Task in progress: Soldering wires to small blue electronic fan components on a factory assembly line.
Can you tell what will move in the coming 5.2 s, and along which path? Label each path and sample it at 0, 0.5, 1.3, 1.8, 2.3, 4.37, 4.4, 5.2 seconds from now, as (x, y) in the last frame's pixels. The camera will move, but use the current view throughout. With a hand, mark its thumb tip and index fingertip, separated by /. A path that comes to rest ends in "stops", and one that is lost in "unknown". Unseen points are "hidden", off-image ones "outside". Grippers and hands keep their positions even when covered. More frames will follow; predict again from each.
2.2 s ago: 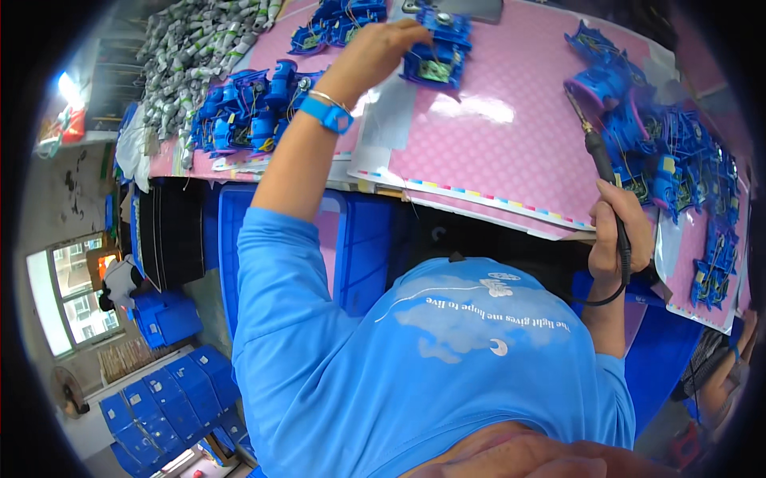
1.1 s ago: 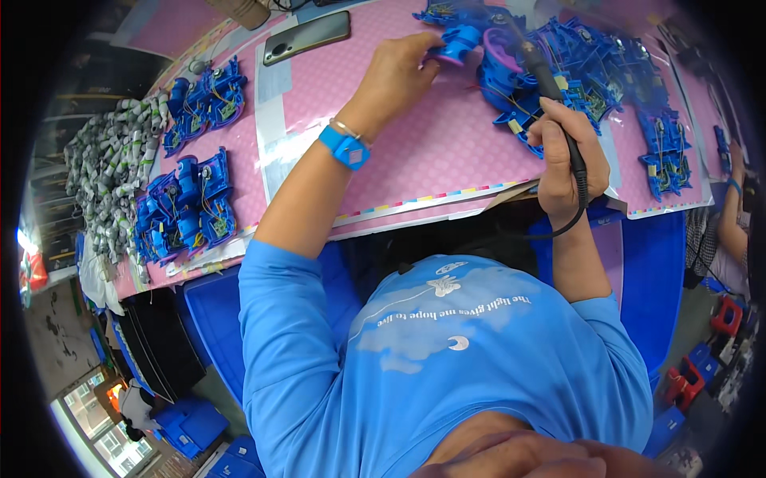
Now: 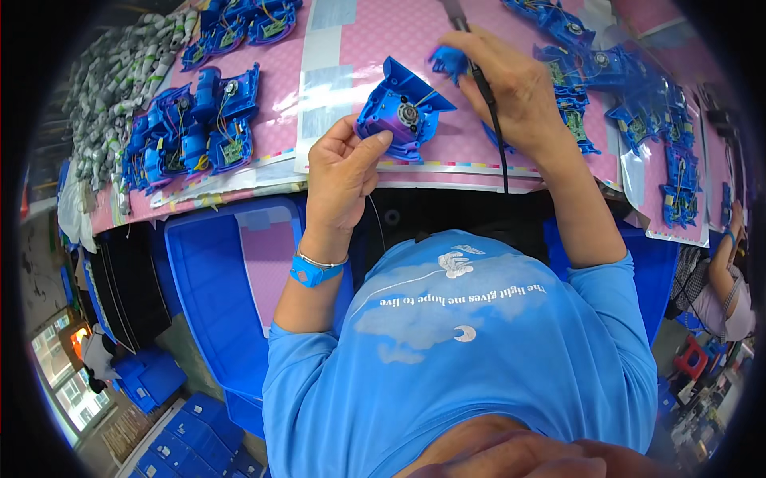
black soldering iron: (469, 50) (480, 69) (468, 97) (469, 102) (465, 108) (459, 138) (459, 138) (443, 132)
blue two-part wired housing: (413, 102) (381, 120) (387, 141) (391, 137) (413, 133) stops
thin silver solder wire: (376, 217) (344, 209) (340, 226) hidden hidden (371, 126) (371, 126) (360, 129)
left hand: (388, 133)/(383, 119) (325, 123)/(334, 112) (323, 135)/(335, 133) (335, 139)/(320, 128) (387, 133)/(373, 118) (368, 139)/(362, 144) (368, 139)/(362, 144) (356, 146)/(351, 150)
right hand: (460, 73)/(443, 38) (474, 118)/(461, 95) (467, 161)/(461, 137) (449, 188)/(458, 143) (446, 210)/(455, 151) (497, 177)/(484, 155) (497, 177)/(484, 153) (482, 163)/(470, 142)

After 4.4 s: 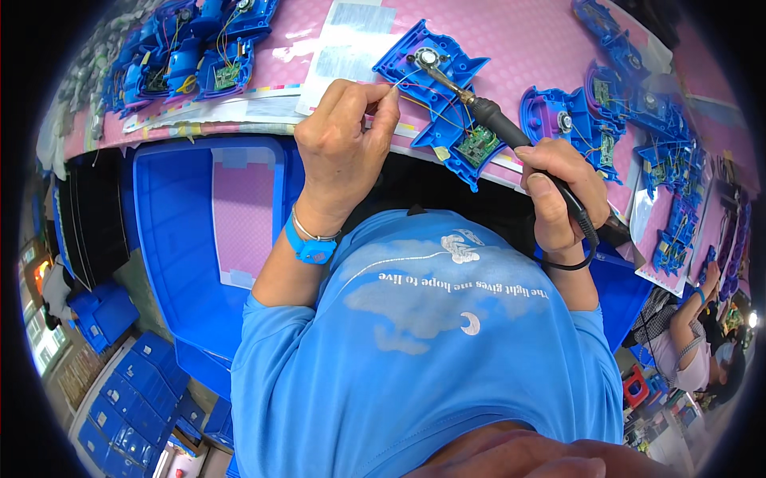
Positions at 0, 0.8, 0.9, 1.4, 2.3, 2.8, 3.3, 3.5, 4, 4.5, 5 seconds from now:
black soldering iron: (503, 125) (489, 114) (489, 113) (493, 114) (512, 115) (493, 117) (494, 116) (495, 116) (496, 115) (500, 116) (512, 119)
thin silver solder wire: (401, 80) (386, 80) (386, 80) (372, 80) (397, 96) (410, 105) (410, 105) (411, 106) (411, 105) (411, 105) (424, 118)
left hand: (393, 94)/(385, 97) (376, 98)/(369, 101) (378, 96)/(371, 99) (371, 92)/(370, 83) (396, 97)/(401, 81) (395, 101)/(397, 87) (396, 103)/(399, 86) (391, 100)/(397, 88) (391, 99)/(397, 89) (391, 100)/(397, 88) (397, 107)/(411, 95)
right hand: (532, 180)/(524, 150) (522, 161)/(516, 134) (522, 161)/(516, 134) (526, 161)/(521, 135) (546, 172)/(541, 142) (526, 164)/(519, 132) (529, 164)/(522, 136) (529, 163)/(522, 136) (530, 163)/(524, 136) (534, 165)/(527, 138) (546, 173)/(540, 144)

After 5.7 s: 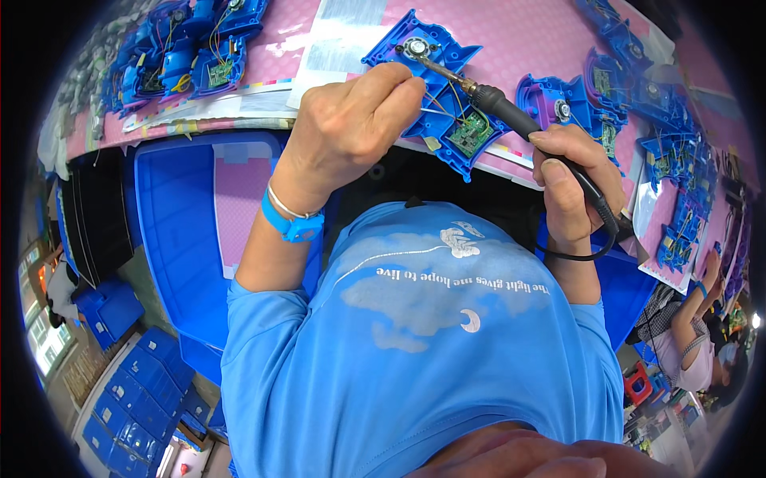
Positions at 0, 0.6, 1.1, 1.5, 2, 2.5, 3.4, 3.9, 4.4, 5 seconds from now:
black soldering iron: (509, 114) (503, 109) (522, 110) (523, 112) (545, 109) (628, 130) (645, 148) (640, 157) (560, 103) (547, 134)
blue two-part wired housing: (440, 94) (440, 94) (440, 94) (440, 94) (440, 94) (461, 8) outside stops
blue two-part wired housing: (572, 117) (572, 117) (572, 117) (572, 117) (572, 117) (572, 117) (572, 117) (550, 109) (500, 93) (495, 94)
thin silver solder wire: (431, 110) (425, 98) (426, 93) (425, 92) (412, 139) (327, 134) hidden hidden (397, 87) (447, 57)
left hand: (407, 101)/(414, 87) (406, 88)/(415, 75) (408, 87)/(412, 78) (410, 84)/(411, 76) (412, 143)/(426, 116) outside (499, 84)/(522, 72) (473, 103)/(493, 98) (394, 62)/(417, 40) (434, 65)/(438, 41)
right hand: (543, 167)/(537, 137) (536, 158)/(530, 131) (557, 167)/(551, 131) (559, 168)/(553, 131) (581, 175)/(577, 138) (646, 196)/(650, 164) (635, 173)/(644, 153) (606, 177)/(622, 161) (524, 152)/(540, 127) (555, 193)/(561, 166)

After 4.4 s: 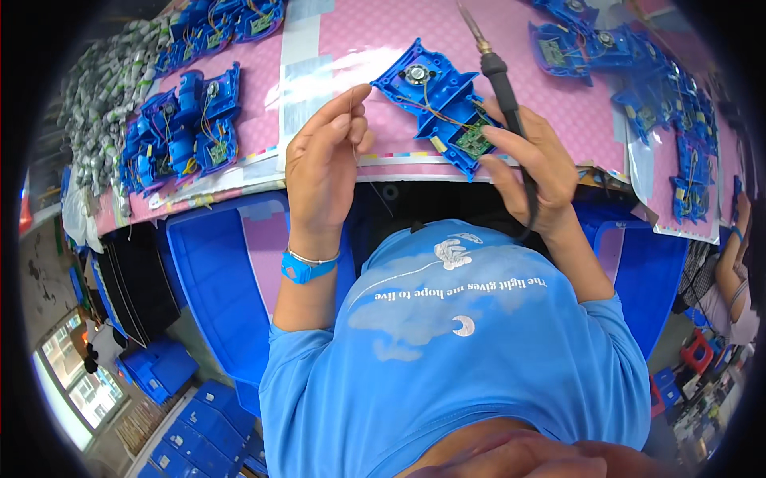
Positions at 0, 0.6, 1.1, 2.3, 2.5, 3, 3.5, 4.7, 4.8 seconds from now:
black soldering iron: (504, 93) (497, 130) (490, 132) (477, 118) (476, 117) (475, 116) (482, 114) stops
thin silver solder wire: (356, 134) (392, 90) (395, 93) (384, 94) (386, 93) (352, 94) (408, 137) hidden hidden
left hand: (344, 114)/(360, 86) (385, 101)/(379, 79) (387, 105)/(377, 82) (376, 103)/(362, 75) (378, 103)/(366, 74) (357, 113)/(339, 77) (392, 115)/(396, 102) stops
right hand: (489, 154)/(490, 125) (524, 184)/(517, 156) (521, 181)/(509, 156) (510, 156)/(496, 129) (508, 155)/(495, 128) (510, 156)/(497, 129) (515, 156)/(505, 131) (518, 162)/(507, 136) (522, 164)/(511, 137)

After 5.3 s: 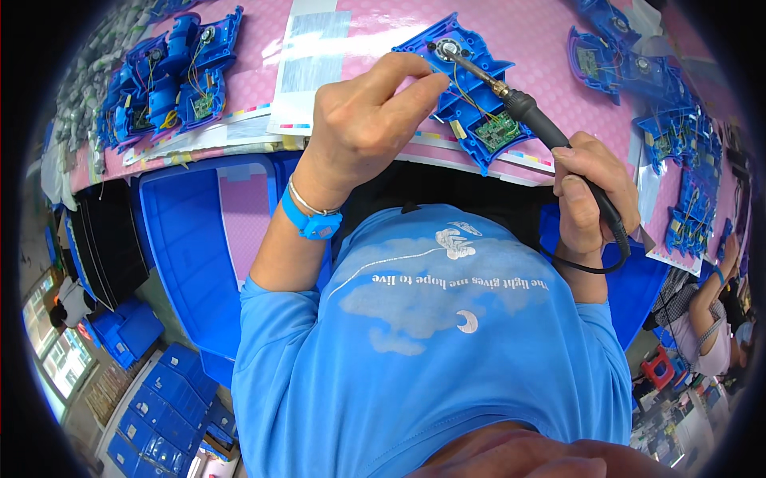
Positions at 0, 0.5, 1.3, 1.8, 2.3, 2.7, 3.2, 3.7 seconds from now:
black soldering iron: (536, 122) (530, 121) (535, 120) (538, 120) (585, 115) (600, 116) (618, 121) (674, 151)
blue two-part wired housing: (467, 93) (467, 93) (467, 93) (467, 93) (470, 81) outside outside outside
left hand: (421, 93)/(435, 78) (430, 89)/(440, 75) (428, 91)/(436, 77) (430, 93)/(439, 81) (431, 108)/(459, 89) outside outside unknown

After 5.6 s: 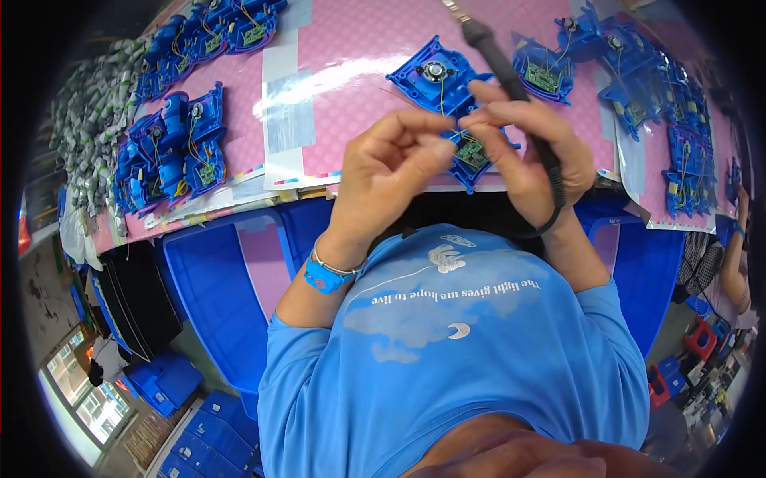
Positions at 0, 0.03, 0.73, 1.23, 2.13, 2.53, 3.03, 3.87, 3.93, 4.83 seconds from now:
black soldering iron: (500, 66) (511, 65) (512, 135) (506, 129) (492, 122) stops
thin silver solder wire: (457, 133) (458, 131) (403, 94) (406, 92) (391, 94) (399, 91) (399, 114) (415, 114) stops
left hand: (456, 154)/(444, 110) (445, 149)/(437, 117) (388, 111)/(383, 113) (393, 109)/(385, 112) (383, 109)/(375, 110) (389, 105)/(382, 104) (387, 113)/(387, 97) (406, 108)/(409, 100) stops
right hand: (480, 130)/(493, 105) (488, 125)/(501, 101) (536, 192)/(531, 166) (531, 180)/(523, 157) (523, 166)/(510, 137) (520, 164)/(512, 142) (523, 166)/(513, 143) stops

